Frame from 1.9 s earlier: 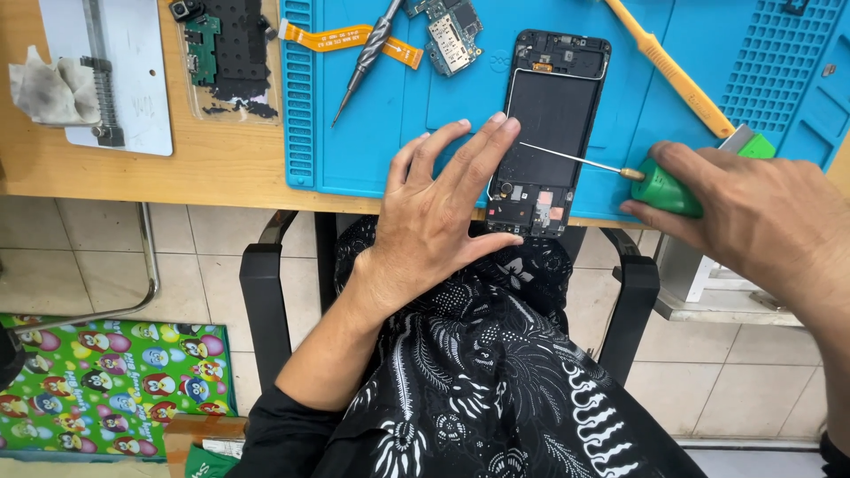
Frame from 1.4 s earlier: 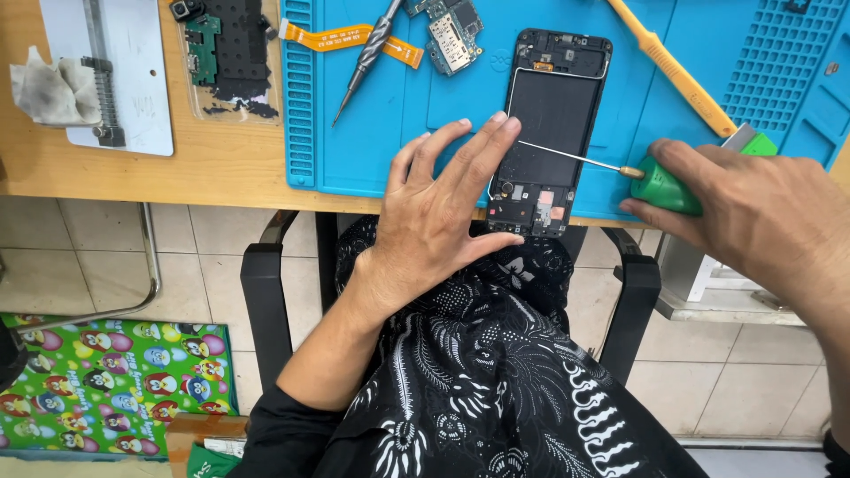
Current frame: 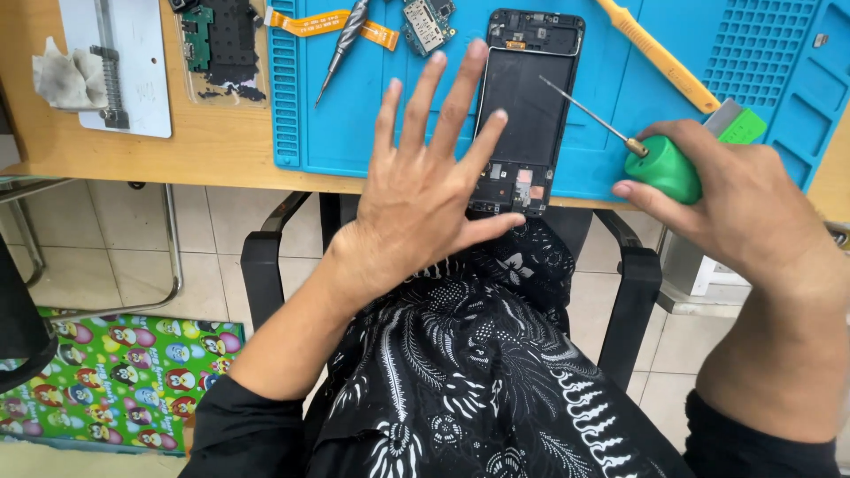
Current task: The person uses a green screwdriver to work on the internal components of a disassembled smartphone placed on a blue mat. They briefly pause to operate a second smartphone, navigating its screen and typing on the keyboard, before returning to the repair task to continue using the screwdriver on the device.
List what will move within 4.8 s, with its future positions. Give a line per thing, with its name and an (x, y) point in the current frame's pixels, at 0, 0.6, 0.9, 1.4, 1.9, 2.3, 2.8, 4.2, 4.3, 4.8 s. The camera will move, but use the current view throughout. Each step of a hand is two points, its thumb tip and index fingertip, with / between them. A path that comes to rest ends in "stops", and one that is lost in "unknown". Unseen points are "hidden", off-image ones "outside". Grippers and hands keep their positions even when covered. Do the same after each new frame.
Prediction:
green-handled screwdriver: (667, 170) (680, 163) (681, 160) (670, 166) (660, 189) (813, 219) (688, 223) outside outside outside
disassembled black smartphone: (526, 113) (526, 113) (526, 113) (530, 119) (542, 132) (537, 125) (537, 125) (537, 125) (537, 125) (515, 153)
yellow toothbrush: (635, 33) (635, 33) (635, 33) (635, 33) (635, 33) (635, 33) (635, 33) (635, 33) (635, 33) (625, 16)
left hand: (519, 224)/(502, 113) (552, 216)/(499, 110) (550, 213)/(502, 109) (515, 119)/(498, 134) (559, 91)/(545, 119) (526, 99)/(511, 95) (566, 158)/(550, 173) (527, 214)/(513, 109) (535, 243)/(507, 151) (500, 247)/(457, 187)
right hand: (624, 193)/(651, 142) (633, 175)/(663, 137) (632, 173)/(665, 135) (626, 183)/(658, 148) (613, 215)/(656, 169) (742, 238)/(776, 192) (645, 259)/(655, 213) (831, 148)/outside outside (649, 63)/(658, 49)

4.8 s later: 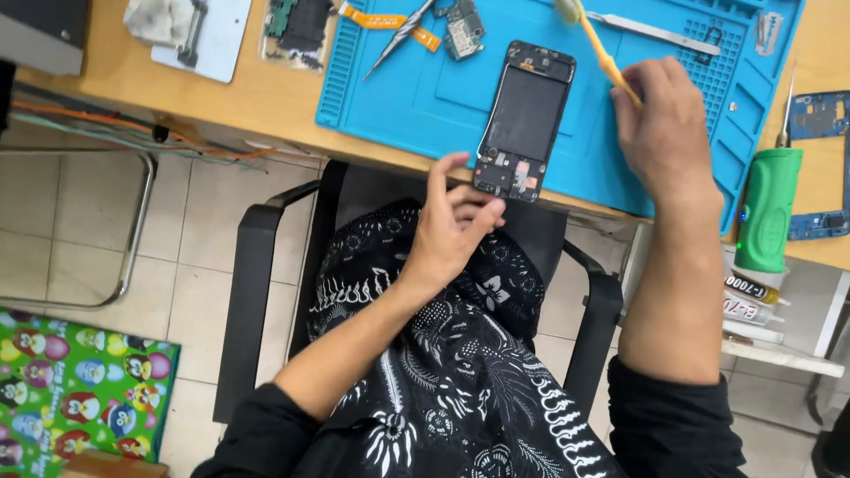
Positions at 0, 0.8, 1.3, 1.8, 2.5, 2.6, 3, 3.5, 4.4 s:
disassembled black smartphone: (525, 121) (322, 221) (98, 272) (191, 159) (163, 148) (164, 150) (160, 153) (157, 149) (189, 155)
yellow toothbrush: (604, 58) (468, 213) (271, 179) (216, 166) (238, 158) (249, 145) (228, 164) (226, 162) (231, 155)
left hand: (502, 203)/(469, 157) (279, 259)/(293, 226) (112, 319)/(101, 294) (196, 175)/(186, 158) (159, 154)/(159, 145) (160, 152)/(158, 141) (150, 149)/(155, 142) (148, 153)/(156, 146) (178, 168)/(177, 159)
right hand: (621, 90)/(627, 80) (480, 206)/(475, 192) (287, 192)/(282, 186) (233, 169)/(217, 163) (251, 159)/(260, 160) (242, 150)/(251, 142) (235, 166)/(223, 160) (236, 161)/(223, 155) (242, 154)/(247, 151)

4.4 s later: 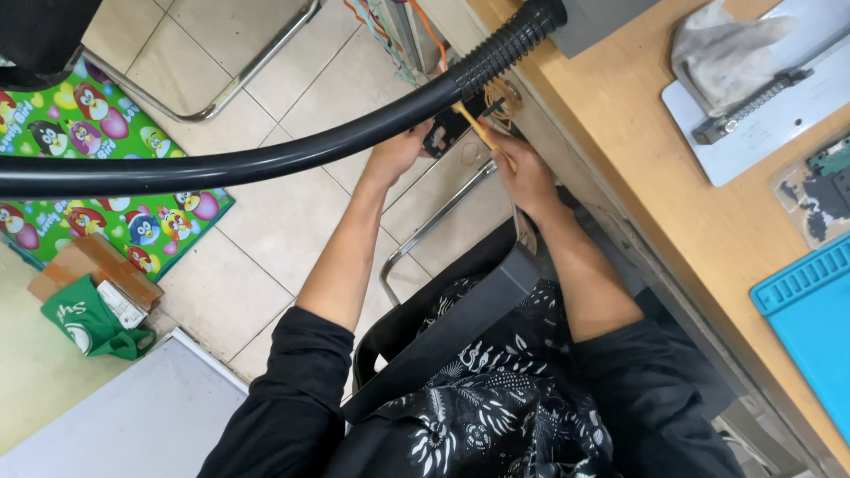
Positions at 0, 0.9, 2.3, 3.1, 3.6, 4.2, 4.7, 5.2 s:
disassembled black smartphone: (454, 116) (462, 402) outside outside outside outside outside outside
yellow toothbrush: (479, 130) (550, 220) outside stops
left hand: (432, 122)/(428, 101) (362, 432)/(387, 361) outside outside outside outside outside outside
right hand: (504, 149)/(502, 141) (550, 252)/(550, 222) outside unknown

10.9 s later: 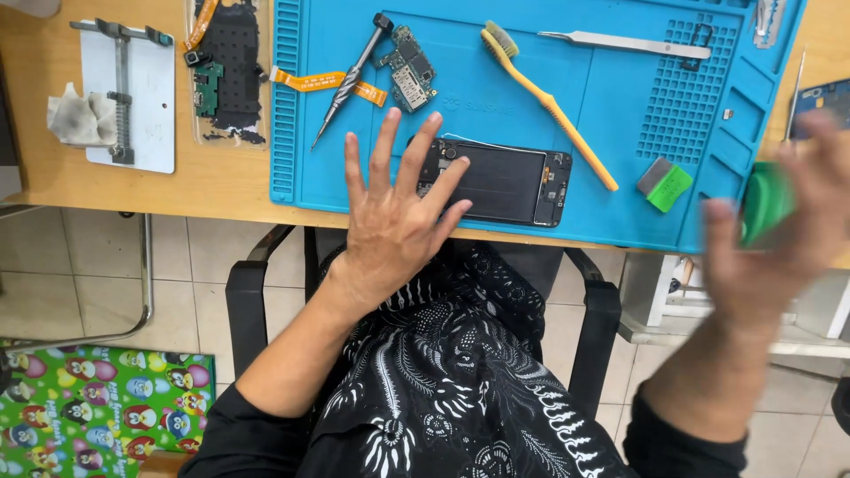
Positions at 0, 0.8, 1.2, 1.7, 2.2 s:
crumpled white tissue: (81, 117) (81, 117) (92, 113) (359, 330) (425, 285)
left hand: (476, 203)/(466, 164) (162, 188)/(171, 209) (65, 153)/(56, 132) (294, 345)/(297, 334) (367, 317)/(363, 275)
right hand: (650, 204)/(691, 161) (544, 197)/(541, 189) outside (409, 431)/(412, 329) (450, 275)/(450, 268)

